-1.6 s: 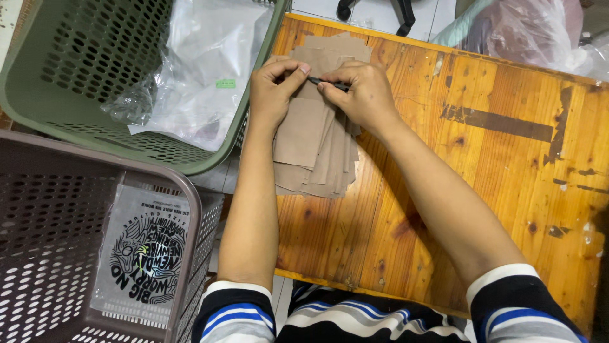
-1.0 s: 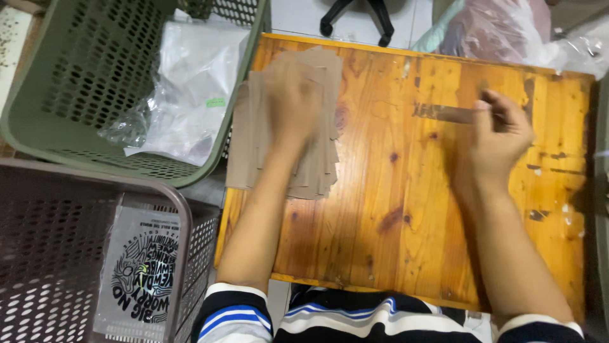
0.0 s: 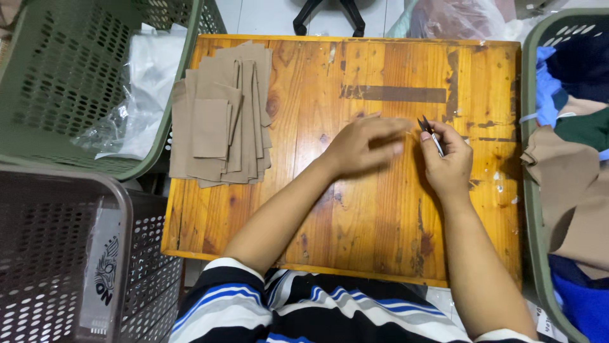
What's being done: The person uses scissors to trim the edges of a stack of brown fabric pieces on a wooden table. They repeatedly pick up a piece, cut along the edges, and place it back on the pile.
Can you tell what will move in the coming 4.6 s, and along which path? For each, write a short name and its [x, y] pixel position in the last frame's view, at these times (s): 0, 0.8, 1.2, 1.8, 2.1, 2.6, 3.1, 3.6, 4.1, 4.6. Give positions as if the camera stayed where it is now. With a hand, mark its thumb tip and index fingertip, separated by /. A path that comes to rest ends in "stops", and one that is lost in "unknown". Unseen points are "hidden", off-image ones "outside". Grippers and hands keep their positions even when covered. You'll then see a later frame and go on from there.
small black thread scissors: [432, 136] [512, 132] [534, 139] [545, 164] outside outside outside [566, 217] [527, 117] [479, 50]
long brown fabric strip: [590, 224] [590, 224] [590, 224] [590, 224] outside outside outside [462, 195] [402, 150] [374, 116]
left hand: [401, 151]/[413, 129] [428, 96]/[423, 93] [434, 119]/[451, 109] [474, 106]/[487, 71] [540, 180]/outside [523, 178]/[539, 166] outside [498, 181]/[499, 165] [336, 138]/[312, 130] [309, 139]/[326, 136]
right hand: [423, 134]/[426, 123] [526, 129]/[504, 120] [554, 139]/[533, 128] [523, 147]/[545, 149] [601, 232]/outside outside outside [504, 212]/[553, 219] [476, 127]/[518, 122] [447, 46]/[469, 58]

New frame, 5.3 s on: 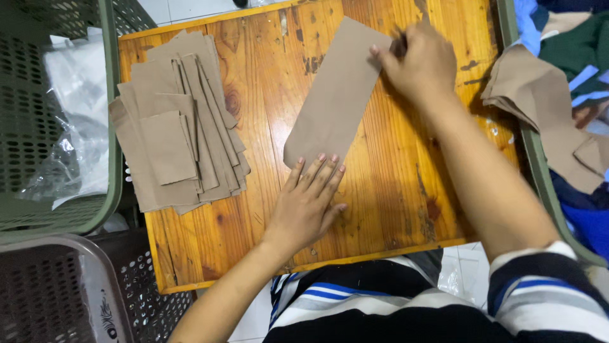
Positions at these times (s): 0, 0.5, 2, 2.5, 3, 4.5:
small black thread scissors: [400, 44] hidden hidden hidden hidden [366, 190]
long brown fabric strip: [336, 98] [337, 110] [340, 120] [359, 118] [313, 159] [302, 173]
left hand: [344, 203]/[343, 168] [313, 209]/[293, 240] [307, 188]/[321, 180] [340, 219]/[323, 188] [308, 202]/[316, 191] [325, 182]/[338, 176]
right hand: [375, 48]/[408, 52] [364, 51]/[394, 33] unknown

